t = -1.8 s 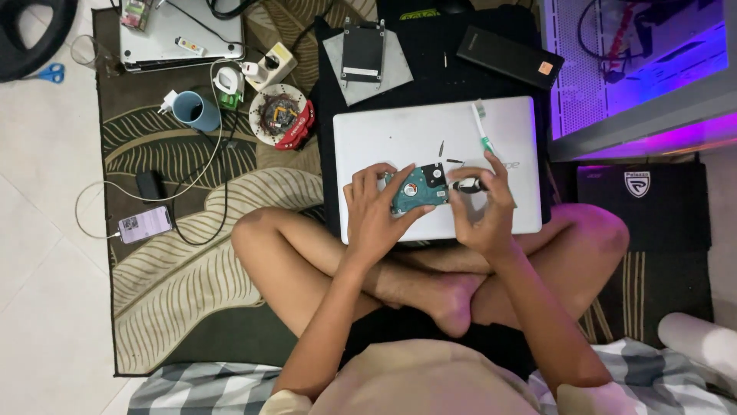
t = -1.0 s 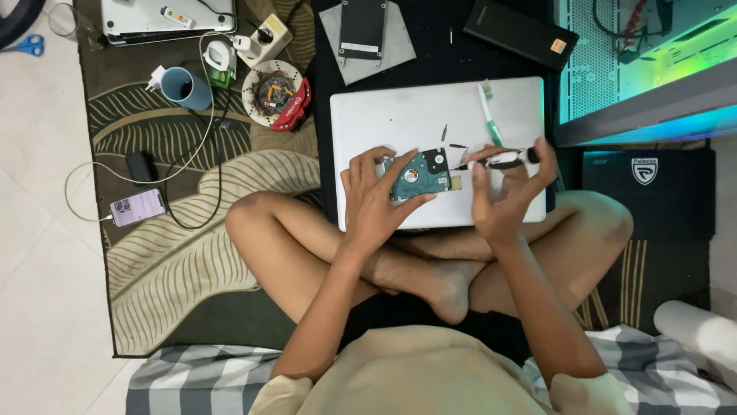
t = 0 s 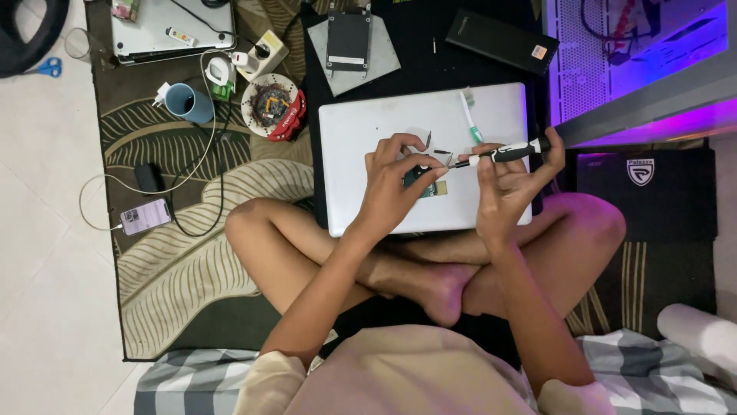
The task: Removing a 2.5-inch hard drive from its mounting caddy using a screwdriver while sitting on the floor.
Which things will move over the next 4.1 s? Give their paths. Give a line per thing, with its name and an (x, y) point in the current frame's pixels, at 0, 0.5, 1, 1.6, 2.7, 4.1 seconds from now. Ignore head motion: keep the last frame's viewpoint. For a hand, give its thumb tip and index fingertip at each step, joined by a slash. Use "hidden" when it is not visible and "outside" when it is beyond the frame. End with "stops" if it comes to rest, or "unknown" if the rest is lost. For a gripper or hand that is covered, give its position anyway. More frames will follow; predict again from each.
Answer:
black and white screwdriver: (504, 153) (503, 152) (498, 154) (497, 155) (470, 171) (443, 198)
tiny dark screw: (447, 168) (397, 146) (352, 125) hidden (355, 135) (355, 135)
left hand: (442, 172)/(439, 171) (397, 161)/(398, 156) (349, 129)/(347, 128) (376, 130)/(369, 126) (412, 199)/(405, 166) (412, 197)/(403, 164)
right hand: (484, 155)/(553, 131) (483, 157)/(548, 129) (472, 156)/(541, 127) (467, 157)/(538, 127) (452, 175)/(496, 145) (425, 193)/(438, 183)

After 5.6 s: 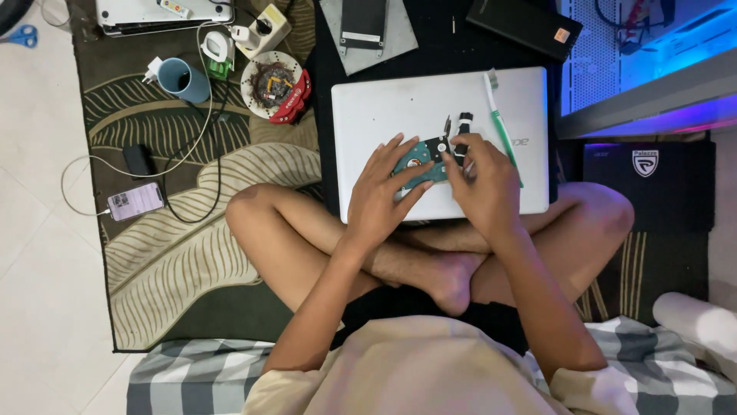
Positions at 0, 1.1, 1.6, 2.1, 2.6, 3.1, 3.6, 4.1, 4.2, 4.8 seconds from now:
black and white screwdriver: (462, 138) (487, 152) (468, 170) (468, 168) (471, 175) (479, 172) (481, 172) (482, 170) (477, 171) (460, 137)
right hand: (444, 159)/(452, 145) (486, 164)/(524, 134) (458, 174)/(480, 154) (451, 177)/(477, 159) (450, 179)/(477, 164) (458, 177)/(497, 158) (462, 177)/(502, 156) (467, 175)/(505, 152) (455, 176)/(501, 151) (458, 170)/(462, 146)

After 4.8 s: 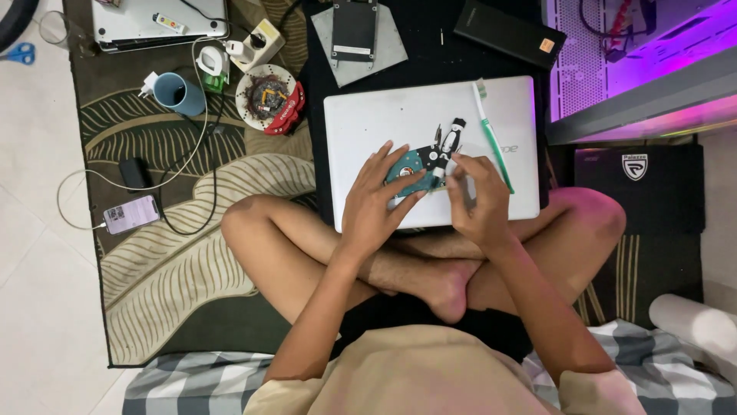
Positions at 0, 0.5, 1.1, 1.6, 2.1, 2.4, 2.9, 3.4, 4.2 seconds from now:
black and white screwdriver: (449, 145) (462, 142) (476, 162) (475, 167) (471, 171) (463, 177) (479, 175) (475, 172) (471, 174)
right hand: (448, 178)/(452, 154) (460, 147)/(495, 104) (469, 174)/(505, 149) (467, 181)/(497, 162) (457, 180)/(482, 161) (444, 184)/(475, 168) (465, 182)/(502, 166) (461, 180)/(496, 161) (468, 189)/(498, 170)

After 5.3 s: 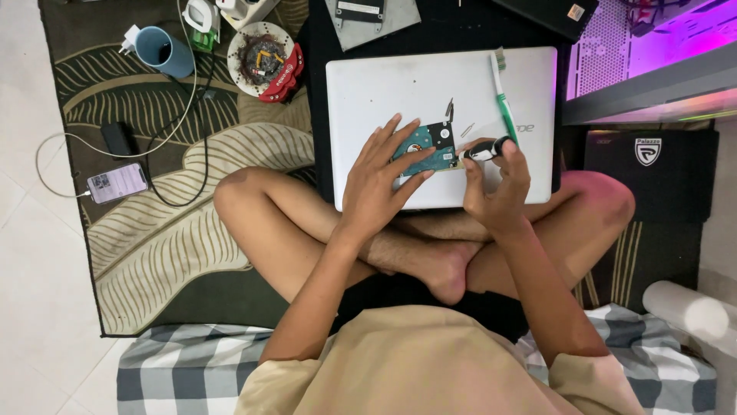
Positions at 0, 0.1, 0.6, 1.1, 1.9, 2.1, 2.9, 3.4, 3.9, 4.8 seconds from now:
black and white screwdriver: (485, 151) (482, 152) (472, 158) (473, 154) (480, 147) (478, 146) (495, 146) (498, 141) (491, 142) (516, 136)
tiny dark screw: hidden hidden hidden hidden hidden hidden hidden hidden (427, 167) (372, 92)
left hand: (432, 172)/(435, 150) (432, 172)/(435, 150) (432, 172)/(435, 150) (432, 172)/(435, 151) (433, 173)/(438, 151) (434, 173)/(438, 152) (438, 177)/(435, 162) (433, 172)/(430, 160) (428, 170)/(427, 166) (370, 96)/(371, 98)
right hand: (473, 161)/(514, 139) (471, 163)/(506, 139) (457, 167)/(485, 145) (455, 165)/(484, 136) (462, 162)/(499, 135) (462, 163)/(499, 133) (470, 156)/(540, 128) (471, 150)/(547, 121) (466, 149)/(536, 120) (493, 144)/(552, 119)

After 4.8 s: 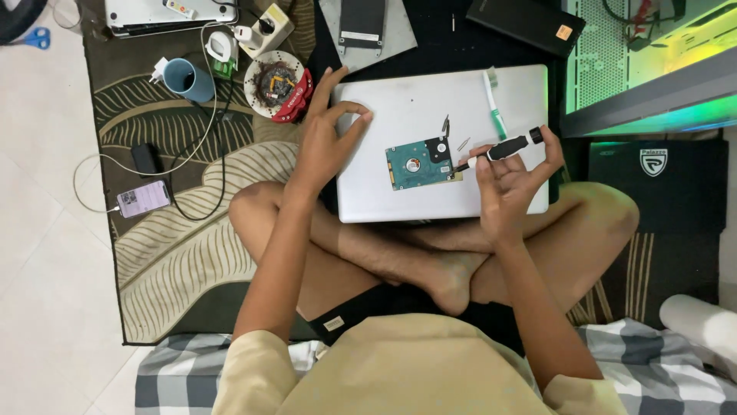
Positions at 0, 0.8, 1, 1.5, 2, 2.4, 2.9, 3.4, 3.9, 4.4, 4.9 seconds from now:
black and white screwdriver: (504, 149) (514, 151) (516, 152) (514, 154) (494, 166) (493, 165) (465, 178) (466, 177) (465, 181) (472, 180) (477, 178)
left hand: (368, 115)/(370, 117) (401, 184)/(390, 141) (419, 198)/(394, 161) (439, 201)/(430, 151) (444, 196)/(429, 146) stops
right hand: (483, 157)/(538, 132) (494, 161)/(559, 143) (492, 164)/(560, 145) (494, 161)/(561, 144) (477, 173)/(533, 157) (479, 172)/(533, 155) (449, 178)/(473, 169) (457, 180)/(474, 169) (448, 184)/(471, 174) (456, 181)/(487, 170) (457, 180)/(497, 166)

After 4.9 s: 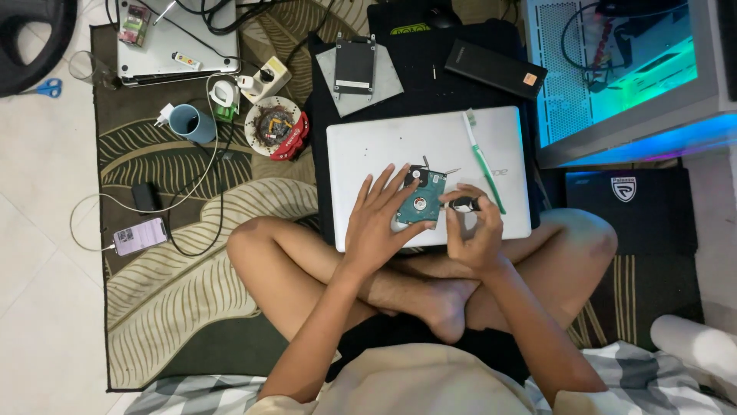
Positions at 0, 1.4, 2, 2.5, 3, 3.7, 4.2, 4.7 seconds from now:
black and white screwdriver: (463, 205) (456, 201) (455, 196) (456, 195) (455, 192) (468, 188) (467, 188) (490, 179)
left hand: (436, 223)/(419, 181) (432, 224)/(417, 181) (433, 224)/(416, 181) (433, 226)/(417, 182) (434, 225)/(417, 181) (426, 221)/(422, 206) (419, 213)/(415, 209) (406, 204)/(406, 198)
right hand: (445, 208)/(480, 194) (438, 208)/(469, 185) (449, 208)/(467, 184) (451, 207)/(469, 181) (451, 207)/(469, 180) (444, 200)/(503, 164) (446, 197)/(504, 168) (473, 184)/(537, 157)

